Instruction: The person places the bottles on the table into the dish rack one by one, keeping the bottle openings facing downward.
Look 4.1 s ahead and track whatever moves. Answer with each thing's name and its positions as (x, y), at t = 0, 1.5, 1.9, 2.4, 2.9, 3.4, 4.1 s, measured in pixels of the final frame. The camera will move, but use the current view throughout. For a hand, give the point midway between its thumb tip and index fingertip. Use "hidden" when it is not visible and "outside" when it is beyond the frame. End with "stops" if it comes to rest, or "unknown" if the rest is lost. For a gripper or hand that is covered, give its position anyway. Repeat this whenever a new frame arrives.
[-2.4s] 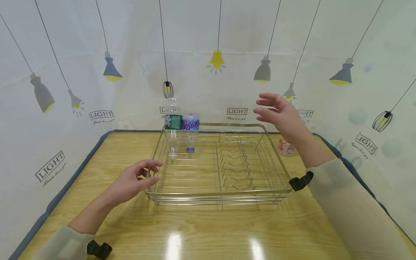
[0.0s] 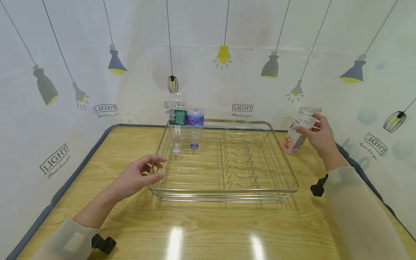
pink peach tea bottle: (298, 132) (286, 126) (261, 137) (244, 146) (236, 150) (231, 154) (220, 146)
left hand: (167, 167) (162, 156) (181, 147) (211, 136) (220, 139) (217, 144) (200, 140)
right hand: (301, 120) (282, 108) (260, 120) (238, 129) (230, 141) (234, 143) (245, 144)

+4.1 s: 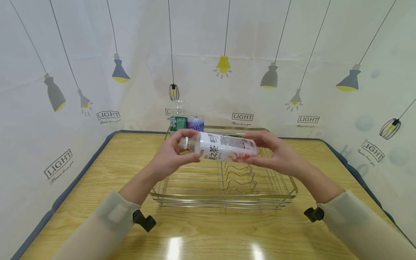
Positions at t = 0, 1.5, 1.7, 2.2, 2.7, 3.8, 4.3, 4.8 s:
pink peach tea bottle: (221, 147) (222, 147) (220, 144) (216, 137) (216, 140) (220, 137) (228, 126) (229, 115)
left hand: (200, 145) (213, 152) (211, 149) (210, 142) (212, 142) (204, 147) (170, 157) (166, 167)
right hand: (244, 149) (235, 133) (238, 126) (230, 131) (223, 132) (224, 130) (233, 120) (234, 110)

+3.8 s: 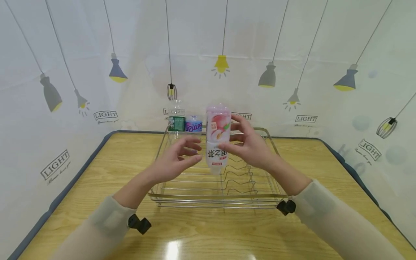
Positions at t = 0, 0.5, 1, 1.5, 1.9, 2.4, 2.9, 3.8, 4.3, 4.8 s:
pink peach tea bottle: (218, 137) (226, 125) (227, 115) (217, 103) (205, 98) (198, 100) (202, 105) (211, 120) (210, 126) (210, 126)
left hand: (203, 147) (168, 157) (164, 167) (167, 171) stops
right hand: (222, 130) (231, 120) (232, 109) (222, 100) (212, 93) (204, 94) (210, 99) (217, 115) (216, 118) (216, 118)

